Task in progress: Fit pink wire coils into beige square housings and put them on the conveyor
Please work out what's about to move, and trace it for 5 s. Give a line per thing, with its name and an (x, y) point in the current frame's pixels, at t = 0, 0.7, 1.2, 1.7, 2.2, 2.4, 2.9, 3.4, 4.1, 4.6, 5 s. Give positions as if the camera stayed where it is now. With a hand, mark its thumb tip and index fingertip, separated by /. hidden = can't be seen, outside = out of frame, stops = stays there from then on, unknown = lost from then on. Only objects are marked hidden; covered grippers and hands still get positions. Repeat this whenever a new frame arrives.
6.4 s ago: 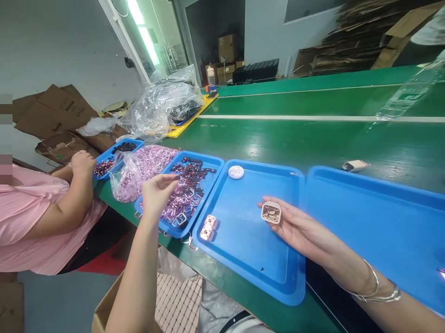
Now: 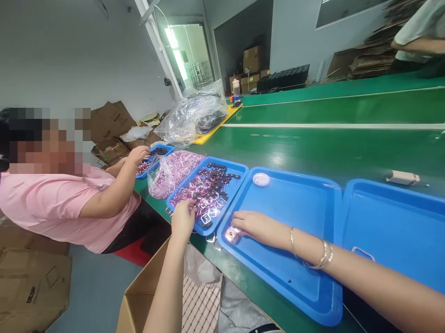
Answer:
beige square housing: (236, 228) (300, 198) (319, 190) (319, 203) (317, 202) (319, 201) (318, 202) (315, 203) (308, 201) stops
small black insert: hidden hidden (193, 165) (303, 205) (319, 212) (319, 212) (318, 212) (310, 206) (303, 204) (300, 203) (306, 202)
right hand: (238, 230)/(235, 236) (309, 198)/(293, 189) (329, 187)/(305, 180) (326, 199)/(304, 187) (327, 197)/(307, 187) (328, 197)/(309, 186) (326, 198)/(307, 187) (324, 204)/(303, 185) (314, 200)/(298, 187) (310, 202)/(294, 188) (309, 202)/(292, 196)

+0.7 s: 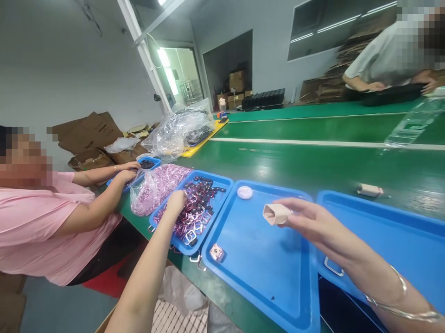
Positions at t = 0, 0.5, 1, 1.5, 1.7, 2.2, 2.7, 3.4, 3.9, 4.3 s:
beige square housing: (277, 215) (292, 206) (292, 219) (290, 218) (291, 217) (291, 218) (288, 219) (283, 217) stops
small black insert: hidden (179, 181) (275, 223) (288, 230) (289, 229) (289, 229) (283, 223) (279, 220) (276, 219) (282, 219)
right hand: (283, 215)/(271, 205) (300, 204)/(281, 197) (297, 215)/(280, 203) (297, 214)/(282, 204) (298, 214)/(283, 203) (297, 215)/(282, 203) (295, 220)/(279, 202) (288, 216)/(275, 204) (285, 219)/(273, 204) (284, 218)/(271, 212)

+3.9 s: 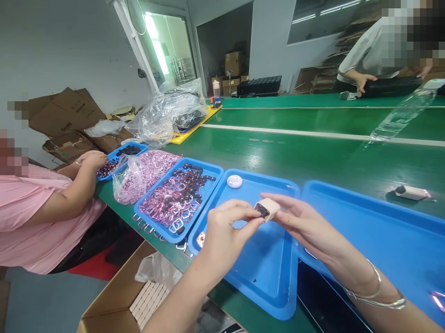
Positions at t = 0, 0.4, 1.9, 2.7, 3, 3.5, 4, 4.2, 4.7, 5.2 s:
beige square housing: (268, 209) (270, 208) hidden (365, 178) stops
beige square housing: (201, 239) (201, 239) (201, 239) (231, 239) (249, 219) (274, 217) (270, 230) (270, 231) (270, 233) (268, 223)
small black insert: hidden hidden hidden hidden (190, 193) (200, 188) (261, 228) (264, 231) (266, 233) (260, 222)
left hand: (264, 219)/(267, 218) (268, 219)/(271, 214) (164, 236)/(165, 230) (175, 196)/(172, 192) (194, 193)/(191, 189) (205, 190)/(199, 184) (270, 245)/(257, 217) (274, 248)/(265, 221) (277, 253)/(267, 224) (255, 229)/(257, 216)
right hand: (271, 209)/(260, 194) (270, 208)/(257, 203) (286, 156)/(284, 152) (242, 245)/(237, 239) (254, 223)/(259, 216) (282, 227)/(273, 211) (279, 238)/(267, 221) (279, 239)/(267, 222) (281, 240)/(266, 222) (272, 232)/(269, 214)

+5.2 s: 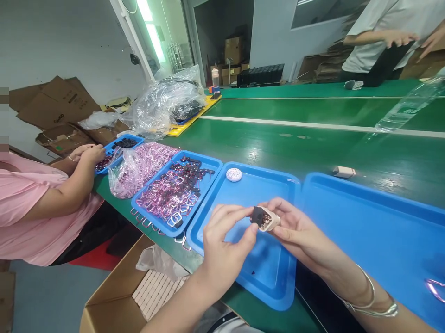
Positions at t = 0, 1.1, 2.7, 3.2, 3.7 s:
beige square housing: (268, 219) (258, 218) (313, 138) (316, 164) (316, 164)
left hand: (254, 224)/(256, 211) (249, 222)/(253, 220) unknown
right hand: (272, 227)/(268, 209) (263, 223)/(260, 209) (288, 142)/(288, 139) (321, 158)/(318, 152) (440, 259)/(423, 250)

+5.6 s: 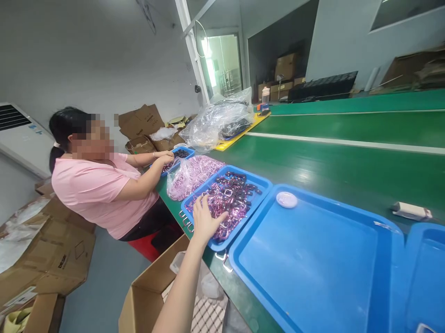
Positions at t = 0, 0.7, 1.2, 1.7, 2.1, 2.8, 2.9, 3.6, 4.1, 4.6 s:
bunch of pink square wire coils: hidden (210, 190) (210, 183) (256, 214) (352, 312) outside stops
left hand: (226, 212)/(210, 195) (214, 186)/(213, 183) (214, 176)/(214, 174) (264, 211)/(266, 203) (330, 311)/(353, 286) outside/(413, 332) outside outside outside/(438, 311) outside

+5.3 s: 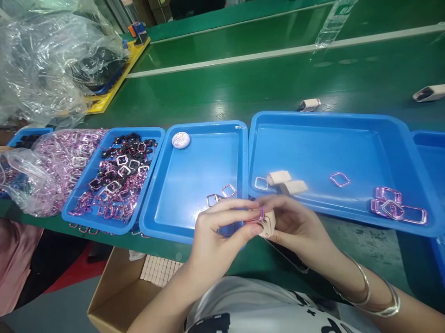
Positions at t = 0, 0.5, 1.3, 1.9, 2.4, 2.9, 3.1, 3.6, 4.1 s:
beige square housing: (266, 223) (256, 222) (257, 226) (258, 228) (256, 228) (258, 229) (258, 228) (255, 231) (205, 205)
pink square wire coil: (255, 216) (252, 223) (255, 227) (257, 229) (256, 229) (257, 230) (257, 229) (253, 232) (212, 207)
left hand: (266, 229)/(268, 215) (261, 236)/(259, 202) (265, 246)/(270, 212) (268, 251)/(269, 216) (271, 255)/(269, 214) (272, 256)/(271, 213) (269, 252)/(271, 213) (265, 251)/(264, 219) (209, 212)/(196, 204)
right hand: (261, 229)/(264, 214) (265, 222)/(245, 209) (266, 224)/(247, 210) (264, 224)/(247, 209) (265, 224)/(246, 212) (267, 224)/(246, 211) (266, 224)/(246, 213) (264, 230)/(245, 216) (272, 204)/(260, 190)

